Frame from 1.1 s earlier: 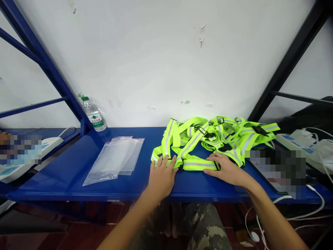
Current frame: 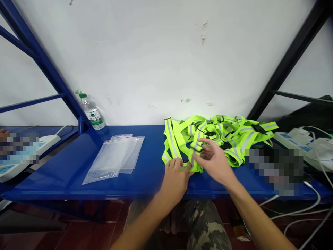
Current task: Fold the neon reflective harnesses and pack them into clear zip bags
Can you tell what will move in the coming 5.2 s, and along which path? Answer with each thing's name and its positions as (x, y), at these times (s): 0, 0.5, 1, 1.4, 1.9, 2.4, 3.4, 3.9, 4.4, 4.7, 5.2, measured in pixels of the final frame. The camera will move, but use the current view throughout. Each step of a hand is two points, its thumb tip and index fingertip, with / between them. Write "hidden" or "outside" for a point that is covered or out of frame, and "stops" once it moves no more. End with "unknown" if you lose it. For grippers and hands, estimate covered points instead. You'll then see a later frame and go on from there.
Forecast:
neon reflective harness: (182, 146) (182, 146) (182, 146) (183, 149) (183, 154) (174, 154) (170, 149) (169, 145) stops
left hand: (191, 172)/(191, 166) (179, 181)/(187, 174) (182, 181)/(181, 164) (181, 180)/(182, 169) (177, 187)/(181, 176) (163, 191)/(168, 179) (169, 177)/(173, 166) (171, 173)/(173, 162) (173, 167)/(174, 159) (174, 171)/(174, 158) (166, 166)/(170, 155)
right hand: (193, 154)/(196, 143) (184, 169)/(179, 166) (185, 178)/(175, 165) (195, 148)/(196, 140) (193, 134)/(196, 133) (180, 125)/(184, 124) (189, 150)/(187, 136) (181, 172)/(175, 164) (186, 167)/(177, 159) (189, 167)/(178, 162) (182, 165)/(175, 159)

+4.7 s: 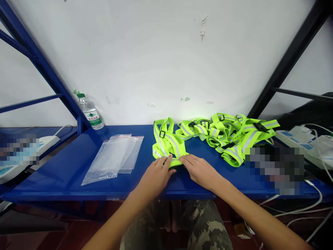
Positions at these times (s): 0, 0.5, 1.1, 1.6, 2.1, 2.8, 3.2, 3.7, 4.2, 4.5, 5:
neon reflective harness: (169, 143) (167, 144) (168, 148) (169, 148) (169, 147) (168, 144) (169, 142) (167, 144) (169, 147) (171, 149) (173, 149)
left hand: (174, 171)/(174, 158) (165, 166)/(169, 155) (174, 172)/(170, 156) (165, 157)/(165, 155) (164, 157)/(163, 156) (166, 164)/(169, 155) (164, 155)/(162, 148) (160, 147)/(161, 144) (160, 148)/(162, 147) (162, 149)/(166, 148) (165, 152)/(168, 153)
right hand: (189, 167)/(177, 161) (182, 165)/(175, 159) (180, 161)/(177, 153) (180, 156)/(178, 150) (180, 169)/(175, 162) (180, 162)/(172, 155) (180, 156)/(175, 149) (178, 152)/(176, 143) (179, 150)/(180, 140) (180, 150)/(180, 150) (180, 163)/(177, 153)

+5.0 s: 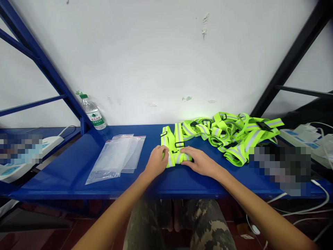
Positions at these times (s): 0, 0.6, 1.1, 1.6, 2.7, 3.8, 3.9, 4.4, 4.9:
left hand: (167, 151)/(170, 152) (171, 151)/(168, 146) (167, 143)/(167, 149) (162, 144)/(167, 142) (172, 140)/(171, 145) (179, 150)/(173, 143) (180, 153)/(174, 146) (173, 134)/(170, 136) (175, 132)/(172, 137)
right hand: (182, 162)/(178, 152) (182, 151)/(178, 146) (181, 149)/(179, 143) (182, 154)/(180, 145) (184, 151)/(183, 142) (183, 156)/(180, 145) (183, 155)/(180, 144) (182, 138)/(181, 141) (179, 139)/(182, 138)

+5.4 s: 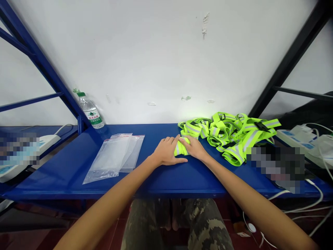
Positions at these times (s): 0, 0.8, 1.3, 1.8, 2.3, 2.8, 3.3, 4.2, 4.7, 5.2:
neon reflective harness: (180, 147) (176, 146) (172, 148) (174, 146) (189, 134) (187, 136) (183, 137) stops
clear zip bag: (106, 160) (106, 160) (104, 159) (124, 145) (153, 136) (153, 134) (157, 131) (155, 122) stops
left hand: (186, 156)/(180, 135) (176, 155)/(173, 134) (128, 145)/(126, 131) (141, 131)/(141, 126) (173, 147)/(173, 140) (165, 138)/(166, 133) (165, 135)/(164, 127) (173, 137)/(176, 131) stops
right hand: (180, 139)/(180, 139) (169, 149)/(172, 142) (171, 148)/(174, 142) (173, 145)/(177, 139) (188, 134)/(193, 131) (185, 135)/(191, 131) (184, 136)/(187, 133) (182, 137)/(186, 132) (182, 135)/(186, 131) (182, 138)/(183, 129)

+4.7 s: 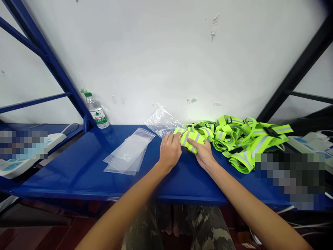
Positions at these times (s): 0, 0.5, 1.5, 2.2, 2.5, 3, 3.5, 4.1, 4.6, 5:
neon reflective harness: (188, 139) (188, 139) (187, 141) (186, 140) (187, 140) (187, 140) (183, 146) (183, 146) (185, 144) (183, 142)
clear zip bag: (163, 124) (162, 125) (159, 130) (166, 133) (167, 135) (169, 135) (165, 138) (166, 141) (168, 142) (169, 142)
left hand: (179, 140)/(182, 134) (179, 141)/(181, 134) (182, 145)/(185, 135) (184, 145)/(185, 136) (185, 146)/(186, 137) (186, 147)/(189, 140) (183, 144)/(186, 136) (187, 148)/(190, 139) (191, 155)/(190, 137) (189, 150)/(188, 136)
right hand: (188, 139)/(191, 135) (188, 141)/(189, 133) (189, 144)/(187, 133) (187, 144)/(187, 132) (187, 143)/(188, 132) (187, 141)/(189, 133) (183, 141)/(184, 136) (185, 141)/(183, 139) (189, 137)/(187, 134) (188, 138)/(187, 135)

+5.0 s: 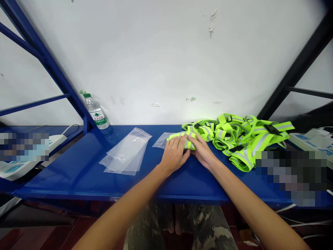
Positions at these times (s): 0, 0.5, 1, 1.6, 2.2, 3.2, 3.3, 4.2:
neon reflective harness: (183, 141) (183, 139) (179, 139) (179, 140) (175, 139) (174, 135) stops
clear zip bag: (168, 142) (168, 142) (166, 142) (169, 140) (170, 139) (173, 137) stops
left hand: (189, 149)/(188, 136) (190, 148)/(186, 132) (183, 143)/(177, 127) (183, 148)/(185, 139) (185, 148)/(186, 142) (170, 147)/(173, 149) (171, 147)/(173, 149) (178, 149)/(179, 147)
right hand: (188, 137)/(186, 134) (186, 139)/(186, 135) (183, 142)/(179, 140) (185, 142)/(188, 140) (186, 144)/(188, 139) (184, 146)/(185, 144) (184, 147)/(185, 144) (189, 147)/(185, 144)

